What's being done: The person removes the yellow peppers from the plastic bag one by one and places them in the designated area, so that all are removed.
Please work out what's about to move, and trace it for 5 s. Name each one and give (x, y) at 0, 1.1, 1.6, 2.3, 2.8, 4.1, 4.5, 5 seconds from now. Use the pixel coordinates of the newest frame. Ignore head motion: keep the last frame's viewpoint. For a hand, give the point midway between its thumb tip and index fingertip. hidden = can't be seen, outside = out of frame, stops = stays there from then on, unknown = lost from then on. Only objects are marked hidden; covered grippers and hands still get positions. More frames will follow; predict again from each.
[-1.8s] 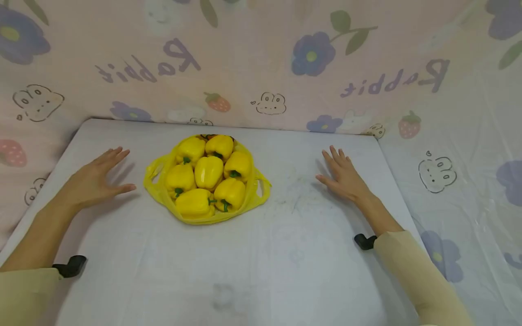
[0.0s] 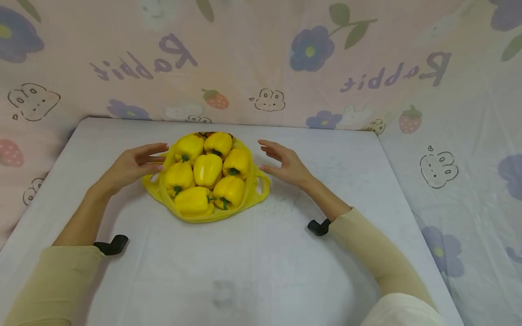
yellow bell pepper: (237, 163) (237, 163) (238, 158) (260, 138) (270, 134) (281, 132) stops
right hand: (262, 154) (237, 159) (239, 154) (262, 133) (273, 129) (287, 126) stops

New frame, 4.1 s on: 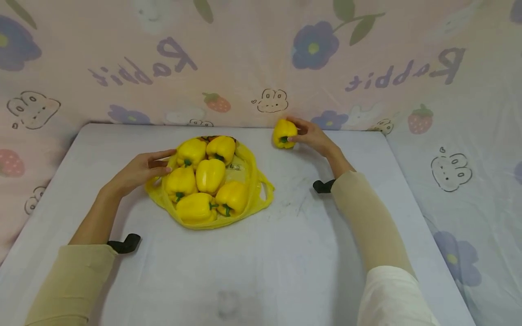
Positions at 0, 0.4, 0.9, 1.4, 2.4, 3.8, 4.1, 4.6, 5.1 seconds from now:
yellow bell pepper: (231, 198) (231, 198) (231, 198) (231, 198) (231, 198) (232, 196) (233, 196) (238, 187) (255, 169)
right hand: (290, 127) (293, 126) (290, 124) (281, 139) (255, 173) (233, 194) (233, 194) (238, 184) (257, 168)

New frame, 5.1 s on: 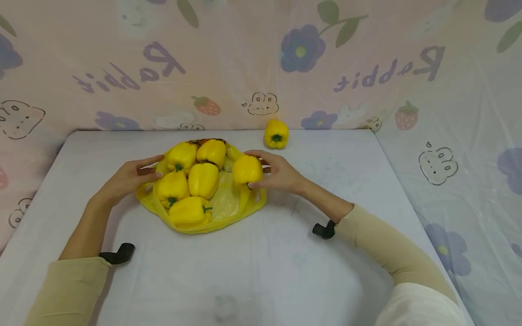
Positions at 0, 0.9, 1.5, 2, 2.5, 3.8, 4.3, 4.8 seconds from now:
yellow bell pepper: (247, 171) (275, 144) (292, 128) (300, 125) (301, 131) (300, 135) stops
right hand: (248, 169) (279, 139) (299, 122) (306, 117) (307, 123) (302, 115) (277, 124) (251, 134)

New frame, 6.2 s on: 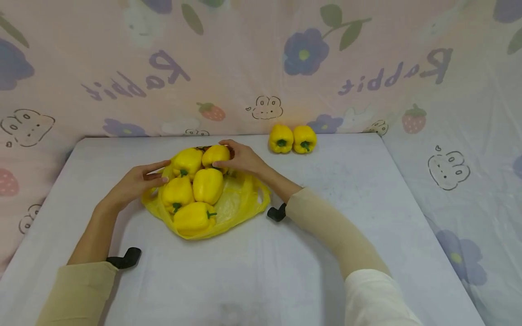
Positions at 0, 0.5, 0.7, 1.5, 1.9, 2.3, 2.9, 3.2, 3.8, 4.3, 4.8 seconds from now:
yellow bell pepper: (216, 157) (217, 154) (220, 150) (241, 131) (256, 125) (274, 122) (301, 118) (313, 118) (326, 123) (330, 133) (328, 139)
right hand: (218, 153) (218, 148) (221, 143) (244, 124) (259, 118) (278, 113) (305, 110) (320, 108) (334, 114) (337, 125) (335, 132)

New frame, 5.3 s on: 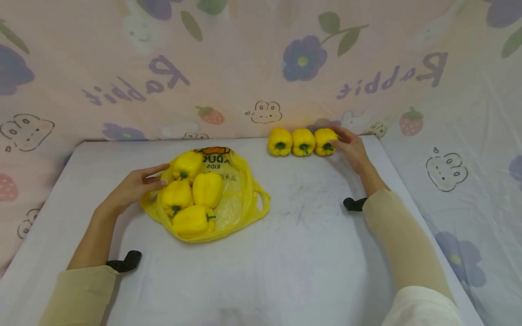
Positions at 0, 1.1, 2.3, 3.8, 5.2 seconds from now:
yellow bell pepper: (207, 190) (207, 190) (207, 190) (206, 189) (213, 180)
right hand: (335, 133) (317, 124) (277, 147) (218, 183) (215, 177)

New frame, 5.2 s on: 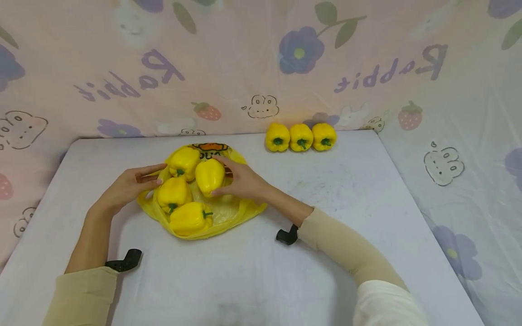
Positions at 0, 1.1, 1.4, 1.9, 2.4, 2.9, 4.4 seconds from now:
yellow bell pepper: (210, 177) (242, 163) (249, 162) (265, 160) (277, 160) stops
right hand: (212, 174) (246, 161) (253, 159) (271, 158) (282, 158) stops

